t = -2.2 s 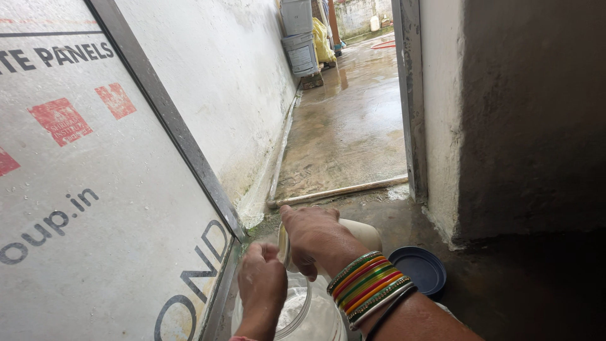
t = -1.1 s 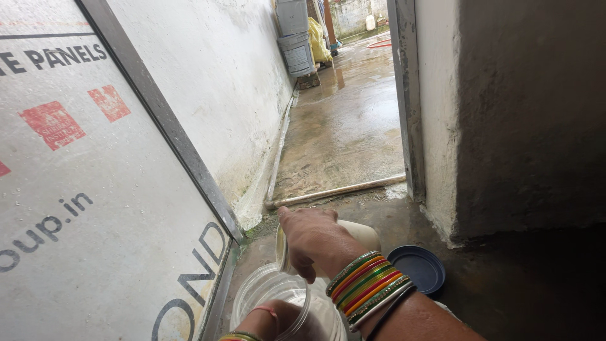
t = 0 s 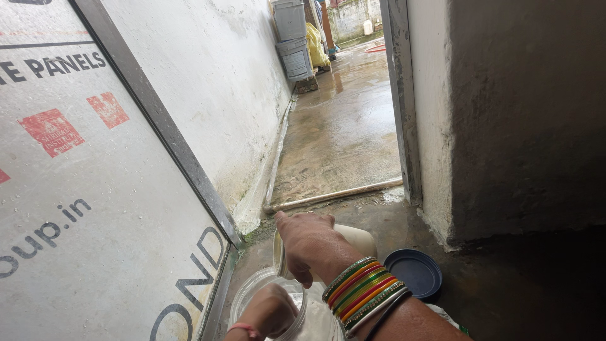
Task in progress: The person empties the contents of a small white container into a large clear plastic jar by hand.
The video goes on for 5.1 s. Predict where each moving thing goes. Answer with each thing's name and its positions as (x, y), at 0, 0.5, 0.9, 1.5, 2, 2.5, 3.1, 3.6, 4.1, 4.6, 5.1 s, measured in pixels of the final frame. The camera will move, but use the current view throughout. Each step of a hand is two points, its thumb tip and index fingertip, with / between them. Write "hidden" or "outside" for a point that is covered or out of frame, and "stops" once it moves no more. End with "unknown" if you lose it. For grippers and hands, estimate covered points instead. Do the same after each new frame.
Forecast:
left hand: (291, 323)/(292, 321) (265, 256)/(272, 254) (273, 259)/(271, 254) (295, 287)/(300, 286) (300, 338)/(304, 336) (293, 319)/(294, 315) (279, 260)/(286, 251) (266, 264)/(271, 247) (307, 327)/(298, 327) (289, 316)/(285, 313) (274, 257)/(282, 246)

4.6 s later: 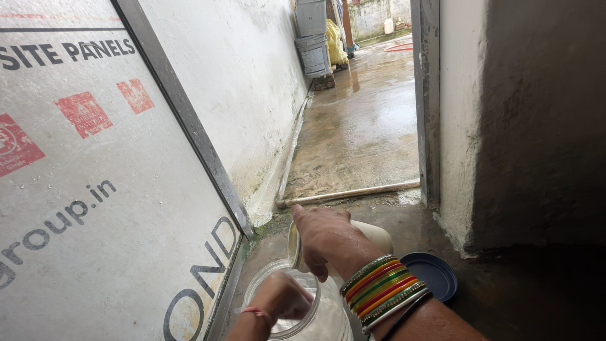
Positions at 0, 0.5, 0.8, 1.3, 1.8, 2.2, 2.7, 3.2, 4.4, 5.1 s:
left hand: (301, 309)/(297, 307) (293, 250)/(300, 239) (287, 246)/(285, 239) (312, 319)/(314, 325) (309, 331)/(312, 332) (294, 280)/(297, 276) (293, 241)/(301, 244) (290, 258)/(297, 252) (313, 332)/(312, 332) (312, 318)/(311, 317)

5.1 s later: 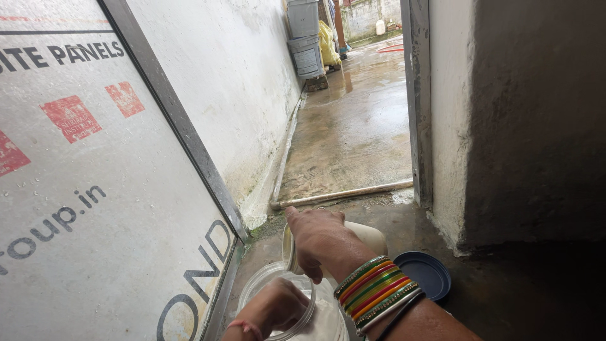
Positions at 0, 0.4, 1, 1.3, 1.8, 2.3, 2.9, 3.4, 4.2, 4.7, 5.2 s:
left hand: (309, 319)/(308, 318) (279, 265)/(284, 262) (271, 269)/(277, 259) (311, 315)/(318, 317) (319, 329)/(319, 331) (289, 274)/(288, 271) (298, 250)/(299, 247) (292, 264)/(286, 247) (313, 324)/(309, 317) (313, 330)/(315, 327) (273, 251)/(280, 249)

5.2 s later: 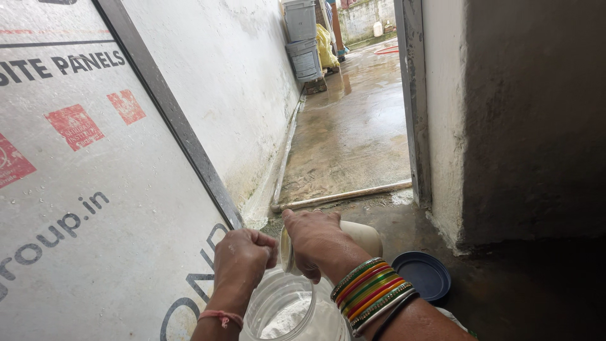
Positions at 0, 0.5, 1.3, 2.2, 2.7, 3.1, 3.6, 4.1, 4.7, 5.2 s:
left hand: (271, 255)/(278, 253) (282, 274)/(283, 267) (320, 328)/(323, 330) (292, 248)/(297, 244) (313, 309)/(314, 314) (318, 330)/(321, 332) (315, 309)/(321, 306) (278, 249)/(282, 240) (286, 269)/(293, 275) (313, 328)/(317, 335)

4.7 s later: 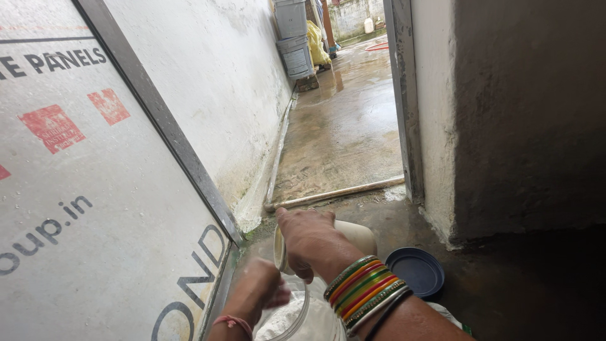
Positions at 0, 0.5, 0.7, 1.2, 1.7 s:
left hand: (276, 271)/(283, 276) (305, 329)/(309, 337) (304, 332)/(308, 338) (303, 332)/(306, 335) (257, 259)/(264, 251)

